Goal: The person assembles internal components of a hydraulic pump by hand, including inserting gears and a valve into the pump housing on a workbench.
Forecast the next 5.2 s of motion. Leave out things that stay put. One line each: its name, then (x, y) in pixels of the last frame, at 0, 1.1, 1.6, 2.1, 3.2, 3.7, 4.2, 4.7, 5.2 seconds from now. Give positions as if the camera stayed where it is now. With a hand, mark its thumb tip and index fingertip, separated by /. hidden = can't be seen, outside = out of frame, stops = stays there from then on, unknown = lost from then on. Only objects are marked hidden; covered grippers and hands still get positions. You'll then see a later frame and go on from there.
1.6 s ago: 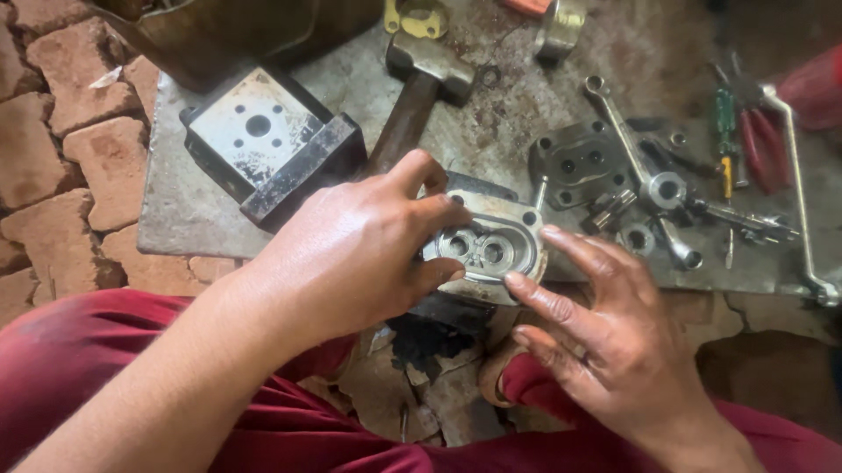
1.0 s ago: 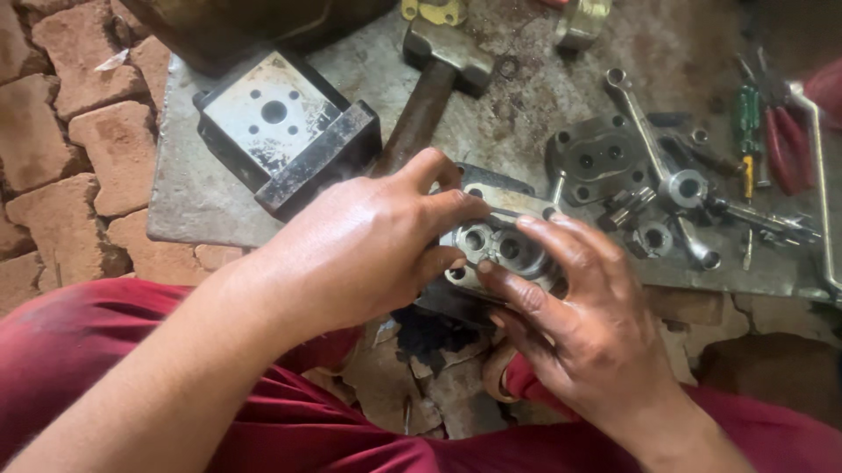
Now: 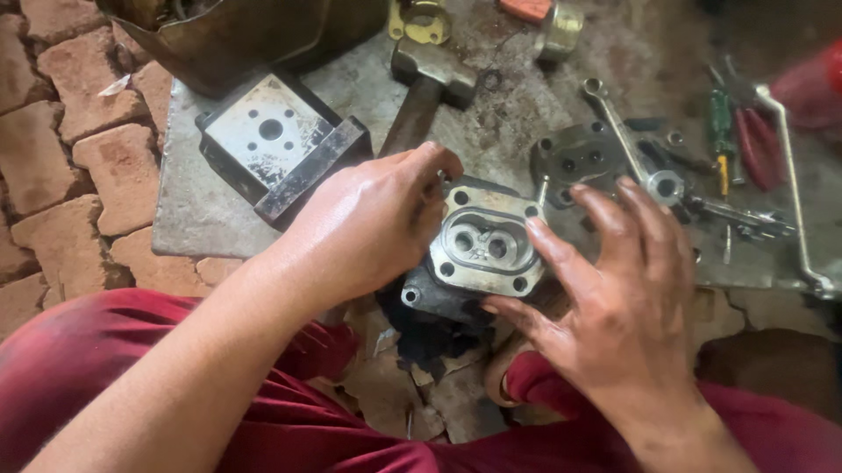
open metal pump housing: (479, 252) (485, 245) (485, 245) (485, 245) (445, 218) (458, 194) (472, 225) (489, 236) (489, 236)
green cleaning rag: (454, 346) (454, 346) (460, 324) (493, 327) (488, 231) (444, 236) (474, 383) (433, 347) (433, 347)
left hand: (444, 203)/(447, 173) (370, 115)/outside (372, 182)/outside (454, 322)/(455, 277) (455, 271)/(399, 125) (441, 268)/(391, 118) (460, 280)/(410, 114) (479, 206)/(432, 28) (497, 204)/(490, 98)
right hand: (487, 312)/(538, 227) (466, 441)/(449, 395) (469, 320)/(481, 309) (491, 369)/(532, 289) (510, 213)/(496, 166) (494, 286)/(468, 257) (474, 392)/(481, 349) (741, 201)/(770, 152) (657, 214)/(672, 159)

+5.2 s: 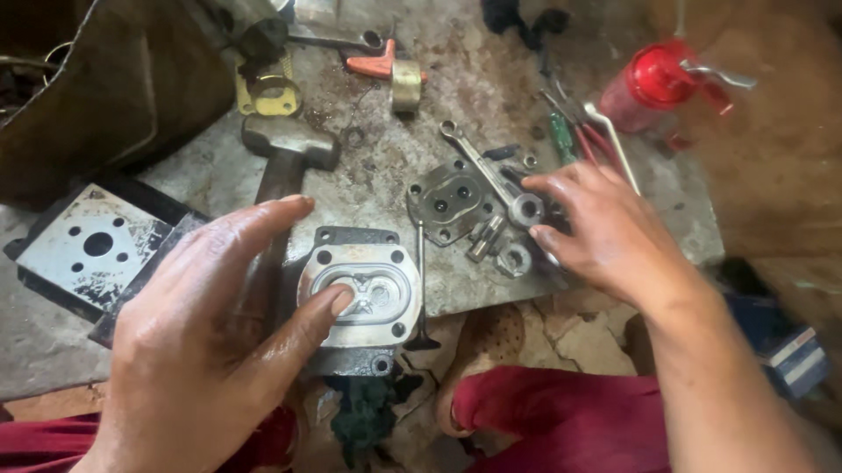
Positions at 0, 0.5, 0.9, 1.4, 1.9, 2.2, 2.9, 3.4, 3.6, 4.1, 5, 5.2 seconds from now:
green cleaning rag: (362, 414) (362, 414) (362, 414) (362, 414) (362, 414) (362, 414) (362, 414) (361, 406) (377, 434) (374, 436) (368, 439) (385, 440)
round silver bearing bushing: (528, 209) (513, 222) (404, 329) (366, 305) (350, 299) (293, 309) (324, 376) hidden hidden hidden hidden hidden
round silver bearing bushing: (513, 260) (513, 260) (513, 260) (513, 260) (526, 261) (520, 348) (427, 419) (369, 465) (404, 432) hidden hidden hidden
left hand: (337, 297)/(294, 204) (391, 313)/(368, 244) (412, 315)/(416, 280) (343, 291)/(360, 259) (335, 283)/(348, 243) (284, 318)/(305, 264) (353, 369)/(345, 370) (354, 390)/(371, 386) (355, 401)/(364, 395) (362, 407)/(369, 402) (313, 407)/(368, 374) (347, 420)/(384, 386)
right hand: (530, 233)/(527, 181) (501, 250)/(505, 207) (412, 365)/(407, 295) (520, 271)/(529, 217) (530, 283)/(532, 233) (522, 388)/(507, 330) (389, 410)/(401, 399) (349, 446)/(368, 422) (381, 406)/(393, 381) (380, 417)/(388, 378) (335, 461)/(347, 420) (368, 420)/(386, 403)

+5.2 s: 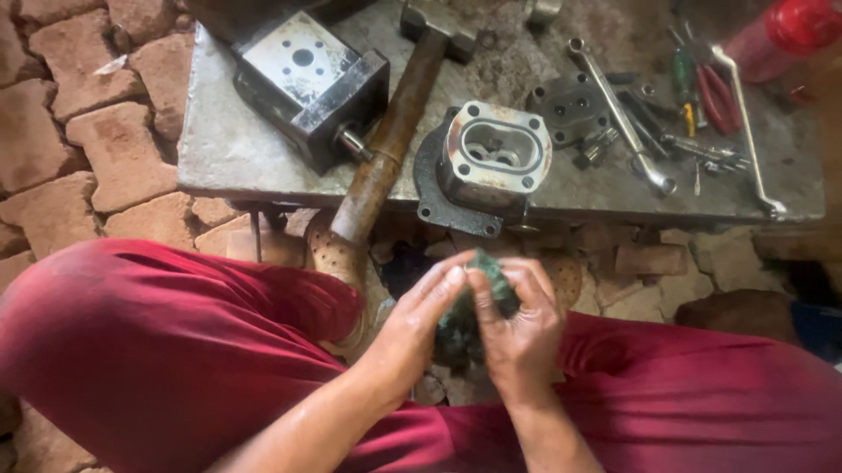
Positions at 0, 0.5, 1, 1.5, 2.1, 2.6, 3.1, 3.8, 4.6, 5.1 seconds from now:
green cleaning rag: (476, 305) (487, 314) (469, 298) (463, 292) (475, 278) (473, 281) (475, 273) (428, 280) (434, 272) (470, 303)
round silver bearing bushing: hidden hidden hidden hidden hidden (432, 300) (433, 309) hidden hidden (408, 304)
round silver bearing bushing: hidden hidden hidden hidden hidden hidden hidden (514, 292) (451, 329) (497, 323)
left hand: (449, 277)/(476, 267) (464, 306)/(478, 276) (463, 293)/(470, 251) (454, 273)/(473, 244) (433, 252)/(467, 262) (434, 251)/(465, 256) (412, 247)/(451, 263) (412, 248)/(436, 266) (428, 259)/(449, 287) (413, 284)/(408, 254)
right hand: (471, 276)/(485, 272) (483, 282)/(489, 274) (495, 306)/(472, 268) (456, 315)/(475, 279) (455, 270)/(465, 264) (497, 260)/(485, 259) (470, 285)/(484, 269) (484, 291)/(488, 264) (454, 340)/(447, 312) (496, 339)/(504, 315)

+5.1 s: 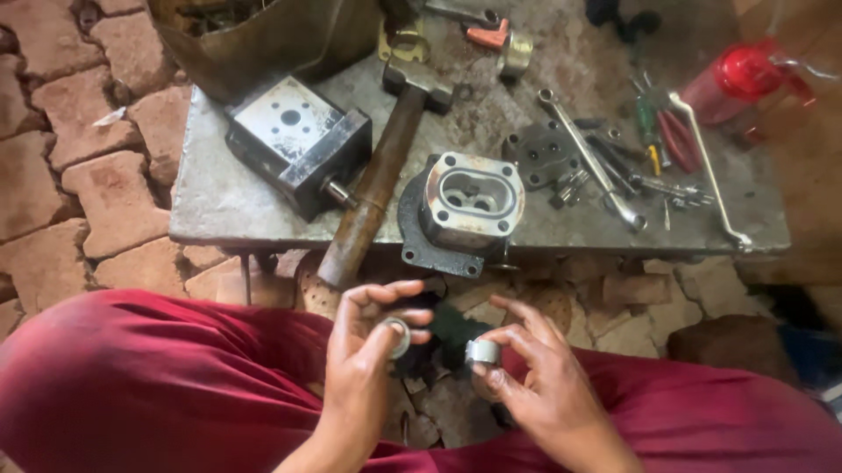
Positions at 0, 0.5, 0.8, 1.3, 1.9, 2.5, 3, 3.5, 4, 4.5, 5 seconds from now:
round silver bearing bushing: (395, 338) (484, 161) (534, 61) (510, 74) (533, 116) (499, 89) (506, 95) (508, 90) (527, 71) (518, 87) (513, 99)
round silver bearing bushing: (483, 352) (520, 230) (563, 148) (574, 164) (569, 161) (568, 139) (545, 160) (540, 163) (547, 163) (527, 171) (521, 168)
left hand: (399, 318)/(393, 289) (467, 202)/(480, 145) (510, 154)/(525, 103) (493, 127)/(496, 128) (510, 151)/(502, 148) (481, 141)/(464, 135) (493, 146)/(479, 138) (495, 152)/(476, 141) (537, 203)/(490, 105) (520, 223)/(484, 109) (510, 267)/(488, 148)
right hand: (483, 368)/(489, 344) (529, 261)/(504, 226) (569, 183)/(539, 166) (580, 193)/(552, 175) (563, 184)/(545, 169) (575, 160)/(553, 149) (544, 187)/(541, 158) (535, 195)/(530, 167) (542, 189)/(541, 161) (516, 215)/(517, 194) (591, 206)/(588, 185)

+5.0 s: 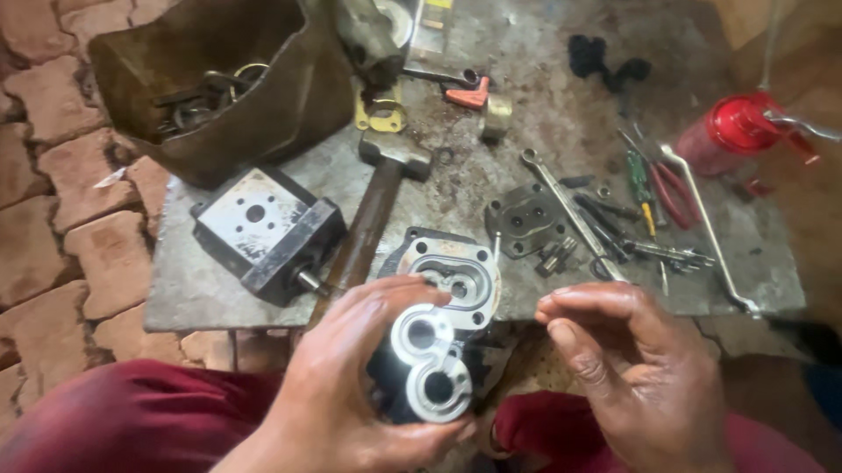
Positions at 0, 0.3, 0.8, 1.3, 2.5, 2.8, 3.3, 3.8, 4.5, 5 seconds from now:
open metal pump housing: (445, 282) (445, 282) (445, 282) (445, 282) (445, 282) (445, 282) (445, 282) (445, 282) (439, 289) (448, 304)
round silver bearing bushing: (422, 336) (458, 406) (460, 416) (278, 296) (263, 213) (243, 194) stops
round silver bearing bushing: (439, 388) (455, 448) (388, 406) (301, 353) (296, 227) (275, 210) stops
short-shaft steel gear: (555, 255) (555, 255) (555, 255) (565, 251) (607, 278) (656, 243) (721, 254) (716, 262) hidden hidden
left hand: (460, 423)/(439, 300) (448, 446)/(472, 368) (445, 426)/(473, 376) (304, 353)/(301, 250) (320, 235)/(242, 184) (298, 223)/(214, 171) (316, 248)/(280, 213) (374, 325)/(368, 329) (389, 329)/(398, 345) (431, 366)/(438, 380)
right hand: (558, 335)/(557, 307) (507, 425)/(503, 379) (518, 409)/(519, 368) (580, 282)/(563, 233) (593, 298)/(602, 250) (645, 274)/(676, 231) (696, 259)/(700, 245) (686, 278)/(705, 241) (704, 277)/(713, 251) (704, 257)/(711, 243)

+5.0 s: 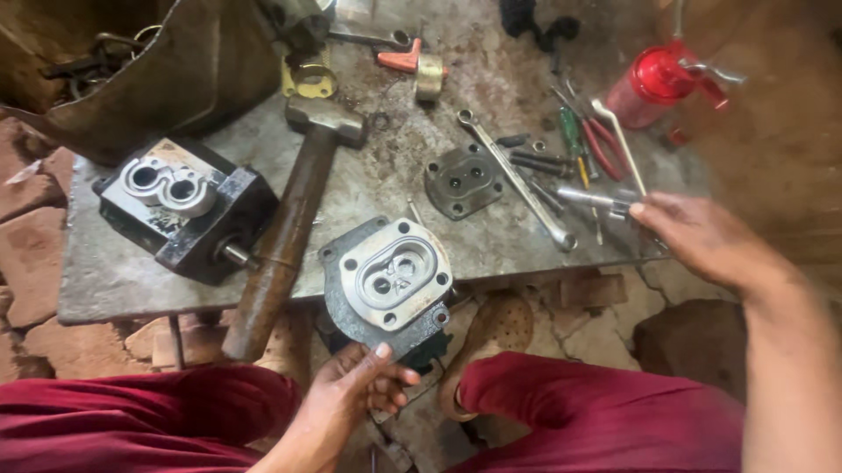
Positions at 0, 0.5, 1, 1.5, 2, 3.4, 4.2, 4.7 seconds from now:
open metal pump housing: (388, 282) (404, 296) (407, 297) (407, 301) (407, 319) stops
long-shaft steel gear: (612, 205) (636, 204) (454, 312) (425, 330) (411, 351) (399, 356) stops
left hand: (380, 347)/(390, 361) (418, 361)/(438, 388) (421, 359)/(430, 388) (426, 367)/(446, 391) (436, 389)/(456, 398) (437, 391)/(452, 402) (425, 381)/(448, 389) (425, 381)/(446, 394)
right hand: (634, 210)/(641, 197) (667, 208)/(668, 229) (472, 342)/(495, 308) (435, 377)/(443, 327) (427, 396)/(439, 364) (413, 388)/(403, 354) (404, 382)/(392, 349) (409, 383)/(392, 351)

